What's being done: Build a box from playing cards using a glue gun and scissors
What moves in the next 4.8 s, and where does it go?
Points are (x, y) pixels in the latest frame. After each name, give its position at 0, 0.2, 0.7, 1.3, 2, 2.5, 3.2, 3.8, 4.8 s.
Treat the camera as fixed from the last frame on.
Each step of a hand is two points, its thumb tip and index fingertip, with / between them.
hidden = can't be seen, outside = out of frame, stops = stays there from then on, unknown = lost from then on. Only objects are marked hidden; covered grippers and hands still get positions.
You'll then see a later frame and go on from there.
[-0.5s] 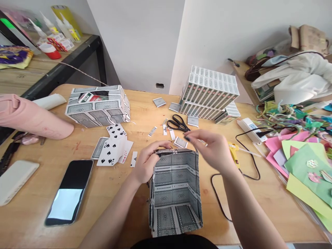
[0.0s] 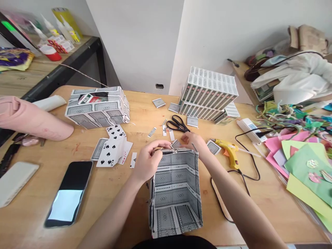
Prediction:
small folded playing-card piece: (177, 145) (177, 145) (188, 134) (172, 150) (169, 150) (167, 152) (170, 151) (169, 151) (166, 147)
left hand: (160, 152)/(170, 147) (160, 152)/(170, 148) (161, 157)/(172, 148) (165, 154)/(173, 145) (162, 156)/(174, 145) (163, 157)/(177, 147) (163, 156)/(177, 148) (161, 158)/(175, 149) (156, 153)/(160, 150)
right hand: (181, 148)/(183, 141) (179, 148)/(181, 142) (189, 136)/(190, 137) (185, 151)/(177, 151) (187, 152)/(181, 156) (183, 154)/(180, 160) (191, 155)/(187, 162) (189, 153)/(184, 158) (173, 142)/(169, 147)

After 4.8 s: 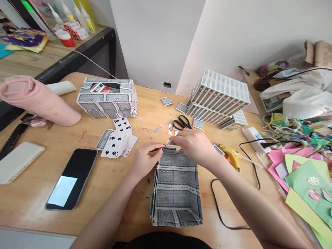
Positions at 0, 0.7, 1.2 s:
right hand: (180, 141)/(175, 145) (175, 143)/(174, 149) (173, 145)/(171, 149)

